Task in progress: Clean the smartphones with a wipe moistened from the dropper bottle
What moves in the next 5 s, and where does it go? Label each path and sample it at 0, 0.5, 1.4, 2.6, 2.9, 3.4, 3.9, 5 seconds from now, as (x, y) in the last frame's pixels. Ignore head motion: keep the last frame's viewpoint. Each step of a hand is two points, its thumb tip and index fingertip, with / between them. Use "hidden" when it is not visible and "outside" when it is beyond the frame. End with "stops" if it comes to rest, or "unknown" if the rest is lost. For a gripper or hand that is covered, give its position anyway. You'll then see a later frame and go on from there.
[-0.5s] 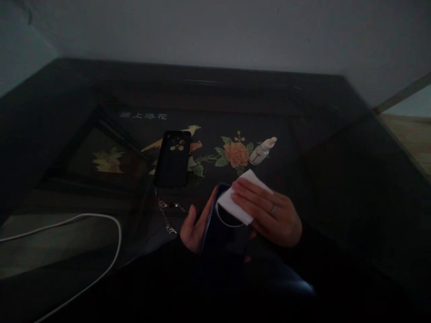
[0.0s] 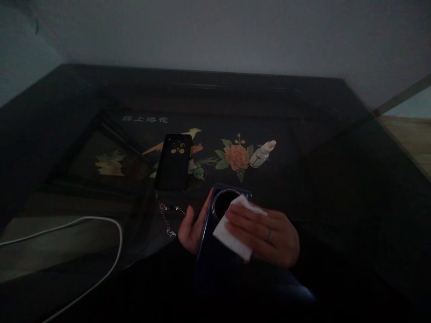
dark blue smartphone: (221, 240) (220, 235) (217, 237) (218, 235) (222, 237) (220, 236) (218, 236) (213, 215)
white folded wipe: (238, 227) (254, 207) (255, 205) (242, 230) (264, 191) (237, 211) (266, 197) (279, 188)
right hand: (246, 239)/(230, 222) (260, 231)/(241, 215) (265, 223)/(244, 212) (248, 248)/(233, 230) (270, 208)/(251, 190) (242, 228)/(226, 210) (270, 222)/(255, 203) (261, 225)/(243, 217)

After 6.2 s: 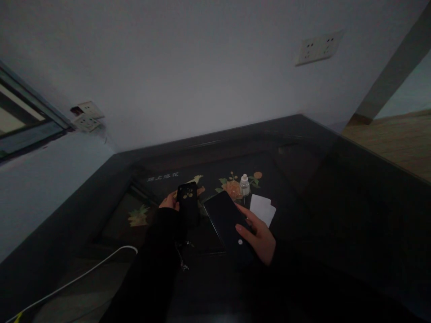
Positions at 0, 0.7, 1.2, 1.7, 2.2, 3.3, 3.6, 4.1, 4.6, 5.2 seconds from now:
dark blue smartphone: (230, 226) (228, 219) (214, 227) (209, 225) (203, 225) (218, 236) (220, 237) (222, 235) (218, 213) (221, 207)
black phone case with chain charm: (189, 205) (217, 217) (222, 226) (216, 222) (213, 220) (224, 234) (225, 235) (226, 234) (220, 213) (223, 207)
left hand: (181, 201)/(179, 193) (217, 214)/(209, 198) (221, 216)/(211, 199) (219, 214)/(209, 200) (214, 210)/(206, 195) (228, 231)/(226, 203) (229, 233)/(226, 203) (228, 227)/(224, 202) (219, 200)/(210, 191) (223, 202)/(213, 191)
right hand: (237, 224)/(234, 205) (242, 214)/(241, 192) (235, 226)/(232, 202) (232, 226)/(228, 199) (233, 252)/(230, 246) (245, 207)/(233, 204) (244, 210)/(233, 203) (241, 206)/(234, 199) (230, 233)/(233, 207) (238, 228)/(237, 203)

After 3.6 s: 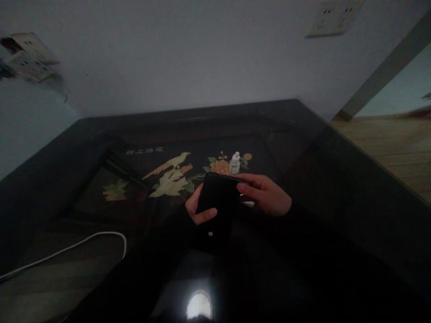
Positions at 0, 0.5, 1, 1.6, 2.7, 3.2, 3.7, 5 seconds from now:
dark blue smartphone: (215, 210) (216, 209) (209, 189) (214, 185) stops
white folded wipe: (247, 201) (247, 201) (247, 201) (247, 201) (241, 192) (238, 190) (238, 187) (226, 192)
black phone case with chain charm: (215, 210) (216, 209) (209, 189) (214, 185) stops
left hand: (217, 209)/(216, 180) (217, 203)/(213, 180) (207, 178)/(198, 168) (211, 181)/(201, 169) (206, 185)/(200, 172) (206, 183)/(203, 169) (240, 196)/(241, 197) (213, 189)/(209, 178)
right hand: (235, 186)/(223, 180) (232, 183)/(224, 176) (216, 209)/(221, 186) (224, 205)/(226, 182) (246, 195)/(236, 188) (257, 181)/(252, 179) (252, 187)/(248, 186) (240, 195)/(244, 190)

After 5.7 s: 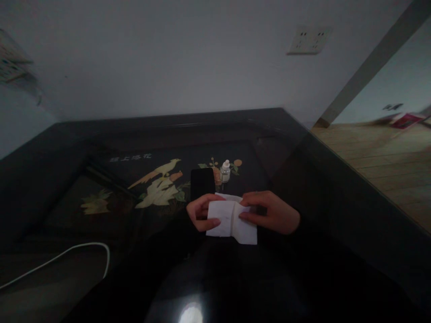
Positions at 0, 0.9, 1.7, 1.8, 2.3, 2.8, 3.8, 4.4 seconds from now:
white folded wipe: (232, 220) (239, 238) (236, 238) (236, 237) (235, 238) (236, 238) (235, 233) (236, 233)
left hand: (221, 221)/(221, 201) (223, 255)/(221, 244) (217, 248)/(225, 238) (218, 248)/(226, 238) (218, 249)/(225, 235) (217, 247)/(224, 233) (228, 254)/(240, 245) (229, 255)/(241, 247)
right hand: (239, 216)/(241, 218) (242, 226)/(242, 229) (242, 220)/(243, 223) (242, 220)/(243, 223) (242, 220)/(243, 222) (242, 219)/(242, 222) (259, 259)/(247, 247) (258, 239)/(260, 244)

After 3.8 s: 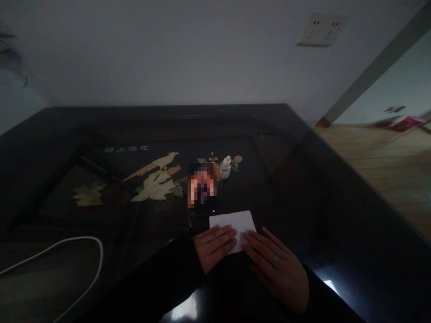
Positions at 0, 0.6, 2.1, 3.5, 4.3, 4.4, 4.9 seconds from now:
white folded wipe: (233, 231) (234, 231) (231, 232) (238, 237) (241, 247) (241, 249) (234, 247)
left hand: (225, 251)/(237, 242) (226, 253)/(238, 245) (230, 292)/(244, 256) (226, 285)/(241, 256) (227, 275)/(236, 262) (227, 273)/(231, 262) (229, 270)/(236, 260)
right hand: (256, 258)/(244, 246) (256, 237)/(258, 242) (249, 241)/(235, 223) (261, 233)/(255, 221) (269, 237)/(247, 233) (267, 239)/(249, 242) (255, 247)/(247, 250)

